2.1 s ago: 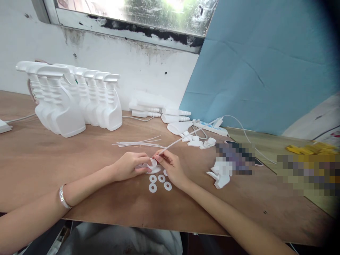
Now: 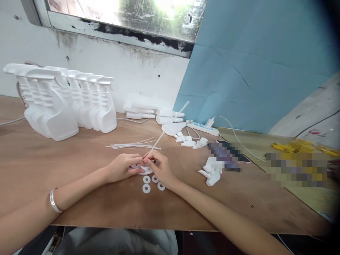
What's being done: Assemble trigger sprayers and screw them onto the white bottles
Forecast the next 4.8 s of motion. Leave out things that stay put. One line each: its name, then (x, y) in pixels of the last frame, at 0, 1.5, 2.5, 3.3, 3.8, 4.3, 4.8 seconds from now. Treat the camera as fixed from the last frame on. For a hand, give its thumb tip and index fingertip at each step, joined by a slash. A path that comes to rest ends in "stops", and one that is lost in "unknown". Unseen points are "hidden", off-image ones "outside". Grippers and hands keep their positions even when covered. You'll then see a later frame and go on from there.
thin white dip tube: (166, 128) (167, 131) (167, 129) (168, 129) (168, 130) (167, 130) (153, 139)
white plastic bottle: (173, 128) (172, 127) (167, 124) (198, 78) (281, 52) (290, 62) (236, 50)
left hand: (144, 171)/(142, 170) (143, 172)/(143, 168) (143, 172)/(143, 168) (143, 172)/(143, 168) (142, 172)/(143, 168) (142, 172)/(143, 168) (143, 169)/(142, 157)
right hand: (146, 159)/(147, 164) (163, 128)/(169, 123) (158, 131)/(160, 121) (188, 86)/(209, 82) (308, 53)/(306, 44) outside (238, 61)/(242, 46)

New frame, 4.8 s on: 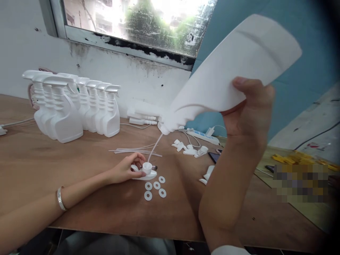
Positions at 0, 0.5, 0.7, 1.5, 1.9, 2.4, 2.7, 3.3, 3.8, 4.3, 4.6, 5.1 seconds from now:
white trigger sprayer head: (145, 172) (136, 157) (131, 150) (120, 144) (119, 142) (119, 144) (119, 144) (119, 141) (119, 142) (123, 141) stops
white plastic bottle: (234, 71) (169, 98) (169, 98) (159, 151) (158, 150) (159, 147) (159, 146) (159, 148) (158, 150) (160, 154) stops
left hand: (145, 174)/(144, 163) (137, 154)/(141, 150) (132, 147)/(135, 143) (127, 141)/(127, 145) (127, 139)/(126, 143) (126, 141)/(126, 145) (127, 141)/(126, 145) (128, 140)/(127, 143) (128, 139)/(126, 144) (132, 150)/(131, 143) (132, 145)/(130, 143) (134, 151)/(134, 146)
right hand: (235, 83)/(239, 71) (176, 98)/(189, 74) (181, 97)/(193, 78) (172, 161)/(177, 147) (173, 155)/(174, 143) (170, 162)/(181, 136) (174, 153)/(176, 141) (176, 150)/(178, 142) (173, 155)/(178, 144) (176, 149)/(175, 145) stops

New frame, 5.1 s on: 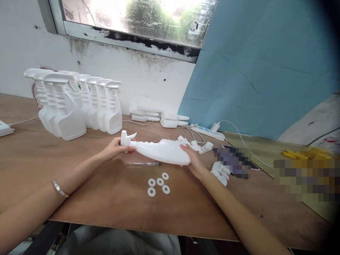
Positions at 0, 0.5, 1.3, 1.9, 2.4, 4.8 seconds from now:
white trigger sprayer head: (126, 139) (124, 143) (122, 139) (123, 139) (187, 104) hidden
white plastic bottle: (164, 152) (165, 147) (164, 146) (162, 148) (177, 148) hidden
left hand: (136, 148)/(136, 143) (132, 142)/(133, 143) (135, 141)/(131, 146) (135, 149)/(135, 136) (200, 122)/(192, 95) unknown
right hand: (181, 145)/(178, 143) (180, 154)/(186, 135) (181, 148)/(177, 143) (180, 145)/(173, 145) (177, 148)/(167, 154) (165, 159)/(162, 160)

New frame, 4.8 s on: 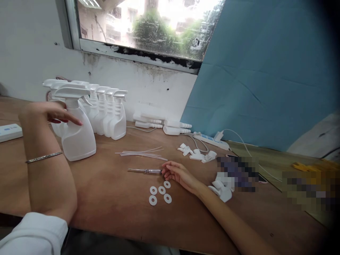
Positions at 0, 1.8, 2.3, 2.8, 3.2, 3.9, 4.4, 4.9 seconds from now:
white trigger sprayer head: (210, 157) (210, 157) (210, 157) (206, 157) (210, 160) (169, 164) (163, 173) (160, 178)
white ring gasket: (154, 191) (154, 191) (154, 191) (154, 191) (154, 191) (151, 190) (154, 181) (156, 177)
right hand: (167, 166)/(164, 167) (193, 158)/(191, 153) (208, 158)/(212, 150) (211, 159)/(208, 152) (212, 161)/(211, 155) (170, 167)/(172, 155) (160, 179)/(159, 165) (155, 185)/(156, 169)

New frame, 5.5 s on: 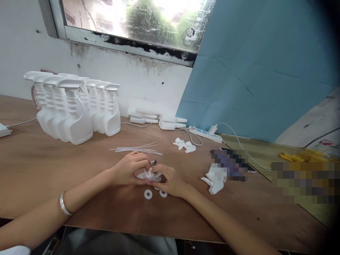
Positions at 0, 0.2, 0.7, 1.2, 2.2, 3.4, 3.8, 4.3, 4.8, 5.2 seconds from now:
left hand: (152, 183)/(148, 173) (151, 182)/(146, 175) (150, 183)/(147, 177) (150, 182)/(148, 177) (151, 182)/(149, 174) (149, 183)/(149, 177) (150, 181)/(149, 178) (151, 181)/(151, 174) (150, 179)/(151, 177) (149, 174)/(151, 174)
right hand: (151, 183)/(151, 175) (150, 184)/(151, 176) (151, 185)/(149, 177) (152, 185)/(151, 179) (151, 185)/(153, 173) (152, 183)/(148, 177) (152, 181)/(149, 176) (152, 183)/(153, 171) (151, 182)/(153, 171) (157, 169)/(157, 162)

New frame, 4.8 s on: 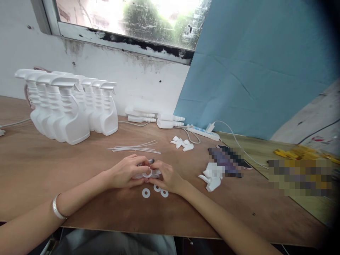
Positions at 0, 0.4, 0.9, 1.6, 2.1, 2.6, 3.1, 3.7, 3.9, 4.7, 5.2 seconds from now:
thin white dip tube: hidden hidden (137, 151) (140, 153) (159, 136) (161, 136) (160, 133) (151, 137) (144, 138) (134, 134) (151, 144)
left hand: (147, 178)/(148, 176) (147, 173)/(148, 173) (146, 171)/(145, 171) (146, 174)/(149, 169) (147, 176)/(148, 169) (147, 176)/(145, 171) (147, 174)/(147, 165) (150, 166)/(152, 161) (150, 163)/(151, 164) (150, 162)/(149, 163) (151, 165)/(149, 165)
right hand: (149, 181)/(151, 170) (155, 168)/(155, 160) (160, 158)/(157, 157) (164, 156)/(163, 157) (153, 160)/(154, 156) (151, 163)/(151, 161) (151, 164)/(149, 163) (150, 165)/(147, 165) (150, 166)/(147, 165) (144, 174)/(149, 159) (144, 175)/(150, 159)

